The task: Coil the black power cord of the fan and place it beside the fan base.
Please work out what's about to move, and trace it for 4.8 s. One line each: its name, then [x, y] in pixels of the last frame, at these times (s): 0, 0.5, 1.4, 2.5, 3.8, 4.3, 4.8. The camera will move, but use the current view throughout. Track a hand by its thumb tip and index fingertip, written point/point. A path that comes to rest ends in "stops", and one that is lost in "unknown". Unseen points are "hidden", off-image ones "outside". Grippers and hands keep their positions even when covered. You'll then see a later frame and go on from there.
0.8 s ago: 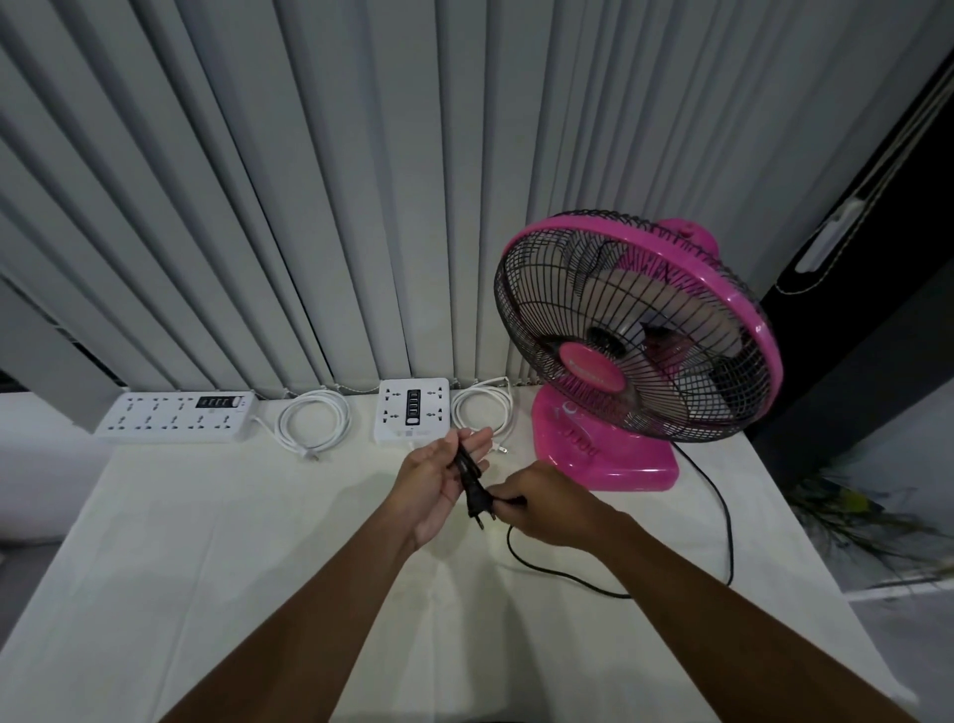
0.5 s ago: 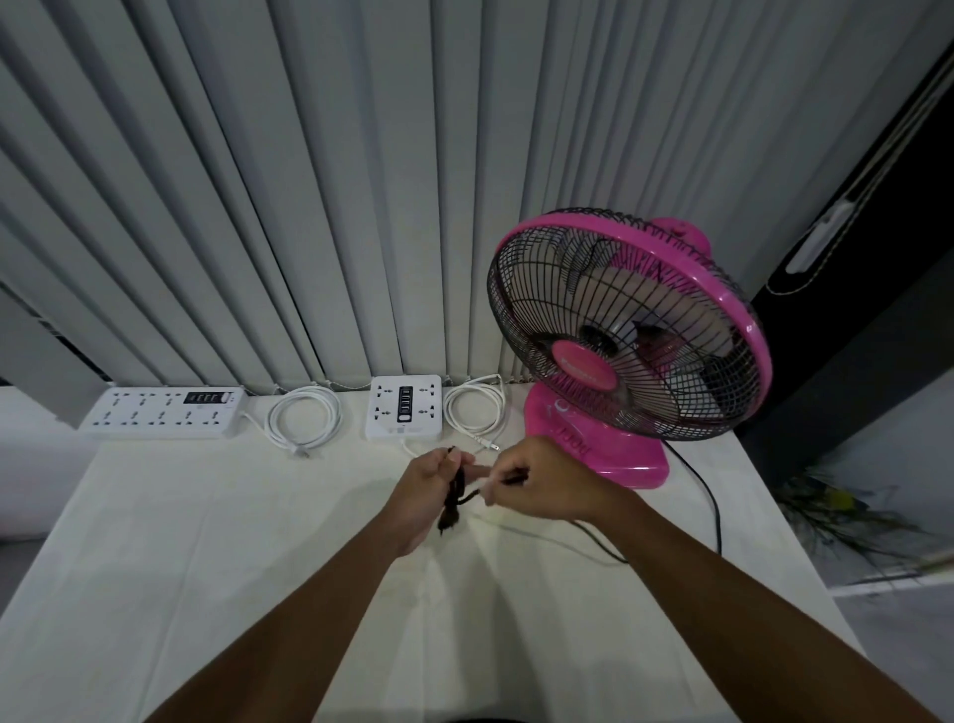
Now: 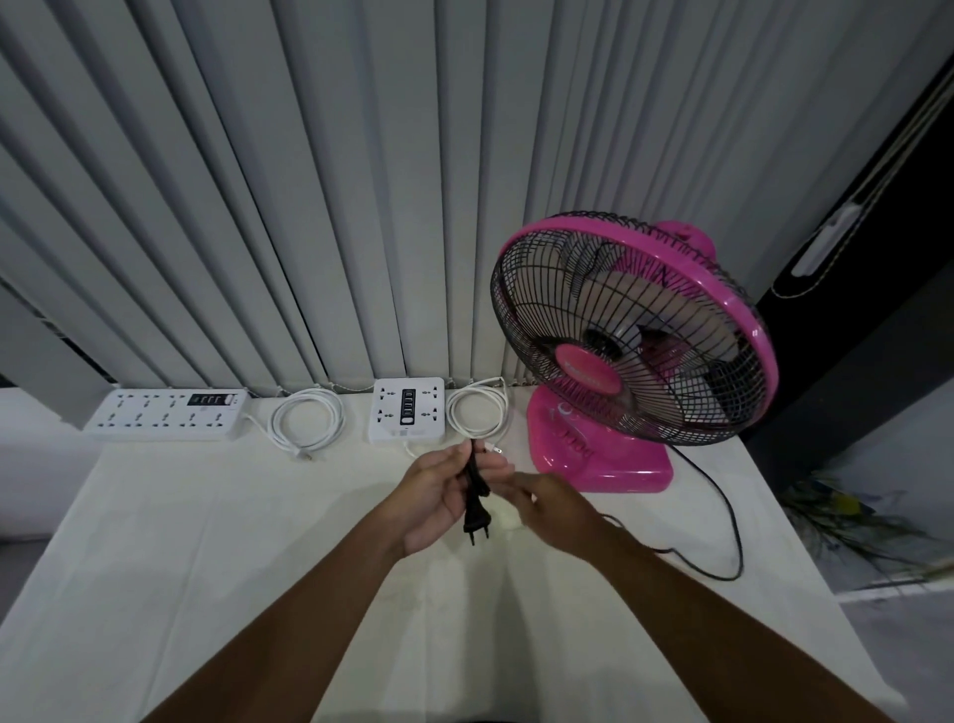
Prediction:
black power cord with plug: [475, 492] [464, 493] [502, 510] [586, 515] [663, 510] [659, 506] [674, 507]
left hand: [471, 447]/[493, 454] [478, 457]/[487, 471] [504, 464]/[518, 480] [585, 468]/[602, 481] [643, 461]/[660, 494] [637, 470]/[641, 494] [664, 489]/[670, 489]
right hand: [498, 484]/[486, 483] [493, 501]/[499, 519] [525, 536]/[540, 550] [638, 557]/[619, 550] [672, 488]/[675, 504] [673, 491]/[675, 503] [685, 496]/[687, 511]

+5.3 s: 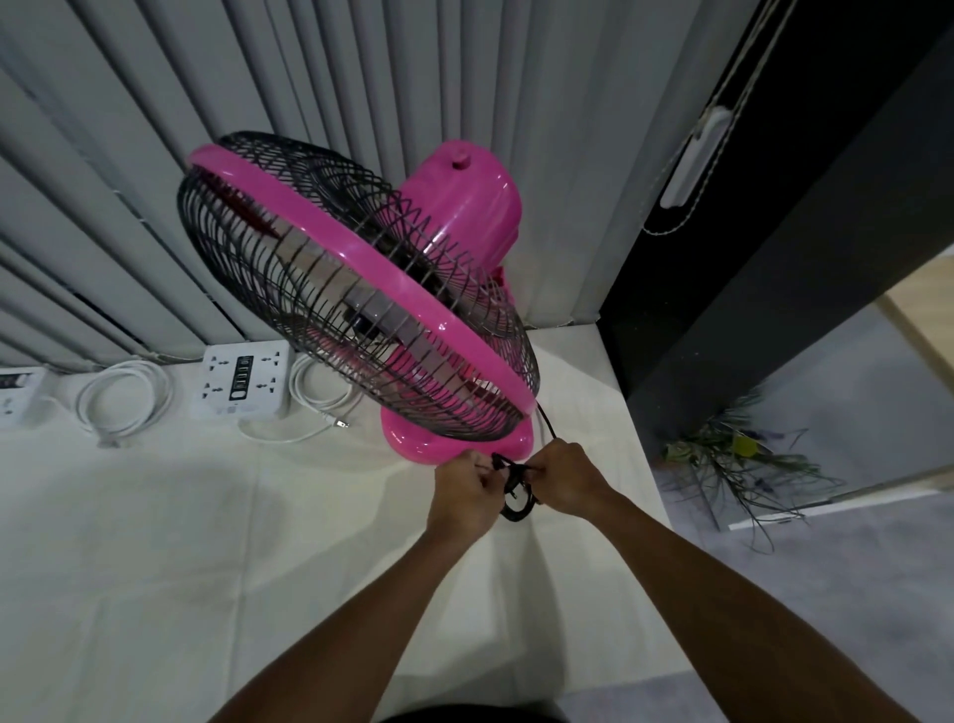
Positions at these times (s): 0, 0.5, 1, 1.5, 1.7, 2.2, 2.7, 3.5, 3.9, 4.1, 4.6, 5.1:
black power cord with plug: [516, 489] [508, 482] [533, 484] [555, 475] [565, 476] [580, 491] [565, 472] [564, 445] stops
left hand: [503, 469]/[497, 474] [509, 487]/[494, 497] [527, 482]/[541, 484] [530, 443]/[520, 443] [553, 459]/[556, 479] [580, 486]/[583, 494] [575, 464]/[574, 461] [547, 455]/[550, 414] [535, 468]/[544, 421] [546, 460]/[542, 414] [553, 457]/[547, 410] [550, 455]/[556, 405]
right hand: [530, 474]/[530, 487] [528, 466]/[526, 478] [559, 461]/[540, 458] [583, 459]/[564, 454] [602, 463]/[577, 452] [607, 498]/[589, 483] [604, 468]/[592, 457] [594, 474]/[593, 434] [563, 478]/[564, 438] [557, 466]/[564, 435] [562, 464]/[569, 436] [562, 465]/[569, 426]

